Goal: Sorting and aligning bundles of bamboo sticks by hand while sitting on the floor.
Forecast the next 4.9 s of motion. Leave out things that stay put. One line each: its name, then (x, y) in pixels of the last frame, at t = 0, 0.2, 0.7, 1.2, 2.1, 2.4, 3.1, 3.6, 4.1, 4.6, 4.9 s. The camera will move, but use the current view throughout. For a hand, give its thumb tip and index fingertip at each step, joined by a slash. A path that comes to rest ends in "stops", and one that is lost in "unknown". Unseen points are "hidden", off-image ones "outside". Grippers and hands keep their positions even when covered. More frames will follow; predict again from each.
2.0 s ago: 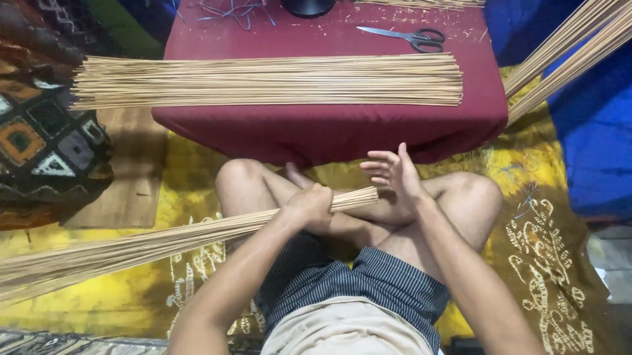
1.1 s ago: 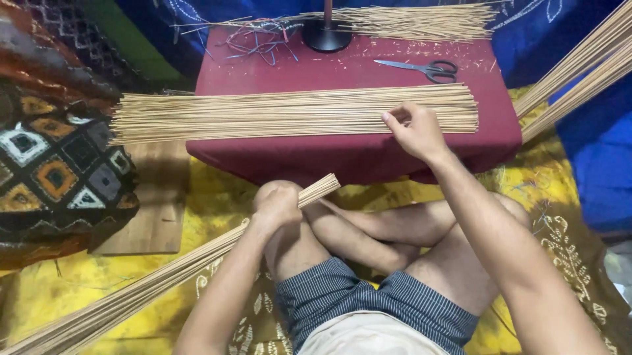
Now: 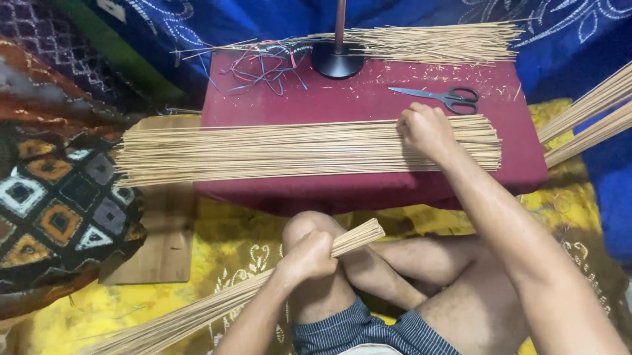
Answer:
bundle of bamboo sticks: (222, 303) (212, 306) (229, 327) (221, 347) (210, 351) (223, 349) (250, 348) (255, 348) stops
single bamboo stick: hidden (312, 124) (288, 209) (252, 302) (247, 321) (282, 322) (298, 348) (296, 345) (292, 340) (293, 342) (294, 348)
left hand: (331, 264)/(326, 258) (327, 255)/(319, 247) (339, 256)/(326, 249) (343, 265)/(330, 256) (354, 270)/(332, 264) (357, 253)/(339, 259) (369, 258)/(351, 262) (370, 258)/(353, 262) (370, 259)/(356, 262) stops
right hand: (403, 130)/(405, 127) (407, 125)/(406, 120) (420, 198)/(411, 194) (381, 253)/(379, 251) (400, 227)/(408, 218) (404, 226)/(410, 215) (386, 233)/(395, 221) stops

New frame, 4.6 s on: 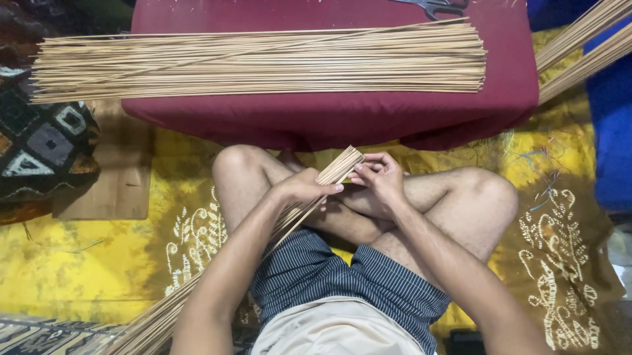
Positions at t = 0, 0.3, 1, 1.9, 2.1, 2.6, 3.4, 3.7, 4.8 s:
bundle of bamboo sticks: (219, 268) (218, 268) (190, 261) (182, 228) (181, 233) (180, 234) (176, 232) (177, 223) (179, 227)
left hand: (340, 189)/(327, 194) (339, 188)/(327, 193) (342, 223)/(327, 210) (333, 200)/(332, 197) (333, 197)/(334, 192) (335, 211)/(323, 213) (330, 216)/(324, 200) (326, 215)/(323, 205) (328, 205)/(325, 199)
right hand: (358, 165)/(365, 156) (357, 166)/(365, 155) (431, 127)/(384, 134) (363, 222)/(374, 208) (364, 205)/(371, 195) (367, 197)/(373, 186) (363, 197)/(376, 183) (366, 205)/(373, 186) (364, 204)/(373, 181)

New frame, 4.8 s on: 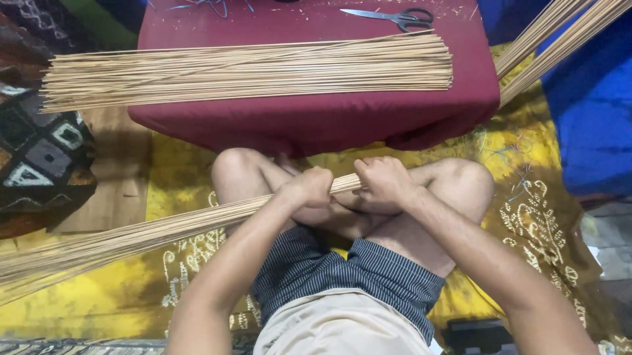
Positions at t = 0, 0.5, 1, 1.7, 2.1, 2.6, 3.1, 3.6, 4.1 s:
bundle of bamboo sticks: (183, 227) (178, 241) (181, 246) (193, 254) (180, 256) (208, 244) (207, 242) (184, 249) (176, 253)
single bamboo stick: hidden hidden hidden hidden hidden (257, 58) (262, 55) (262, 93) (187, 151)
left hand: (326, 200)/(322, 196) (338, 208)/(321, 195) (335, 206)/(329, 198) (332, 214)/(329, 209) (309, 195)/(301, 189) (307, 186)/(303, 185) (305, 184)/(303, 183) (306, 189)/(300, 183) (314, 186)/(309, 181)
right hand: (359, 196)/(366, 175) (360, 189)/(363, 180) (355, 201)/(361, 186) (389, 129)/(347, 148) (364, 130)/(362, 123) (389, 42)/(391, 39) (392, 39)/(391, 36) (393, 102)/(385, 95) (356, 172)/(350, 170)

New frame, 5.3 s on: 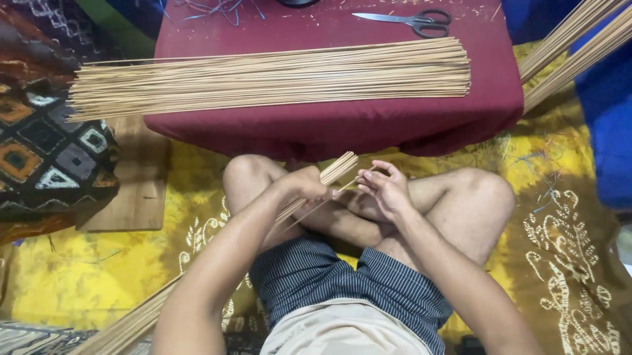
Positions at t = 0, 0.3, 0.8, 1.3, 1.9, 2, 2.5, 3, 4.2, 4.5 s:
bundle of bamboo sticks: (202, 271) (245, 273) (254, 273) (254, 275) (259, 272) (259, 272) (200, 261) (194, 262) (182, 241) (181, 246)
single bamboo stick: (247, 264) (283, 284) (281, 275) (281, 278) hidden hidden hidden hidden hidden hidden
left hand: (322, 195)/(316, 202) (344, 196)/(327, 204) (347, 201)/(333, 204) (350, 207)/(334, 207) (345, 203)/(334, 205) (346, 204)/(333, 207) (349, 231)/(336, 222) (358, 233)/(343, 224) (336, 226)/(328, 210) (344, 225)/(331, 201)
right hand: (368, 174)/(376, 162) (359, 181)/(367, 168) (358, 181)/(366, 170) (356, 180)/(365, 169) (357, 180)/(365, 168) (363, 179)/(368, 170) (388, 146)/(355, 158) (378, 151)/(343, 165) (352, 224)/(363, 210) (364, 205)/(367, 194)

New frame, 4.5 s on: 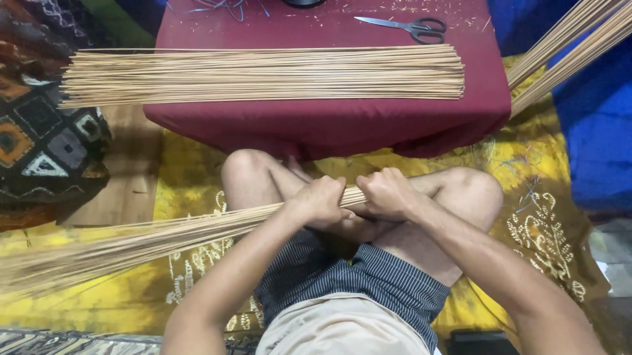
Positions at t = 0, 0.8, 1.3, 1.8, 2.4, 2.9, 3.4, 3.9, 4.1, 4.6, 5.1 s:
bundle of bamboo sticks: (183, 237) (184, 232) (187, 247) (186, 234) (187, 246) (188, 232) (189, 248) (189, 250) (188, 235) (189, 251) (196, 244)
left hand: (349, 219)/(335, 196) (342, 209)/(338, 202) (356, 218)/(343, 219) (339, 210)/(338, 203) (355, 215)/(343, 216) (340, 203)/(337, 202) (359, 215)/(334, 199) (351, 225)/(338, 209) (339, 200)/(339, 198) (359, 218)/(339, 194) (341, 213)/(328, 203)
right hand: (367, 201)/(370, 190) (365, 215)/(376, 199) (374, 185)/(372, 179) (366, 212)/(372, 197) (374, 187)/(375, 178) (370, 208)/(369, 192) (372, 190)/(375, 188) (361, 207)/(366, 184) (369, 213)/(375, 197) (372, 186)/(373, 184) (406, 150)/(391, 140)

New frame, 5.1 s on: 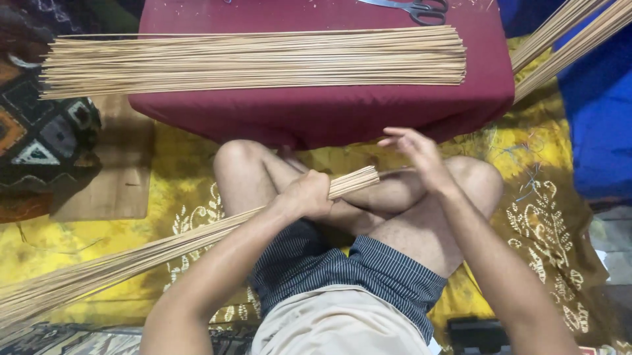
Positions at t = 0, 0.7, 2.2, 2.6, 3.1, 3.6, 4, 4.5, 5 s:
bundle of bamboo sticks: (188, 242) (188, 235) (185, 238) (172, 239) (178, 238) (170, 222) (184, 246) (238, 258) (245, 258)
single bamboo stick: hidden hidden (264, 38) (279, 46) (213, 186) (189, 198) (248, 234) (282, 262) (271, 260)
left hand: (336, 206)/(322, 196) (323, 204)/(312, 196) (308, 183)/(301, 182) (300, 188)/(298, 183) (313, 181)/(301, 165) (299, 186)/(296, 180) (320, 184)/(300, 188) (342, 188)/(326, 192) (346, 192)/(330, 193)
right hand: (400, 141)/(385, 131) (355, 149)/(349, 149) (396, 39)/(395, 38) (405, 43)/(407, 43) (362, 176)/(354, 175) (373, 179)/(369, 178) (379, 155)/(390, 141) (357, 169)/(366, 153) (355, 170)/(365, 152)

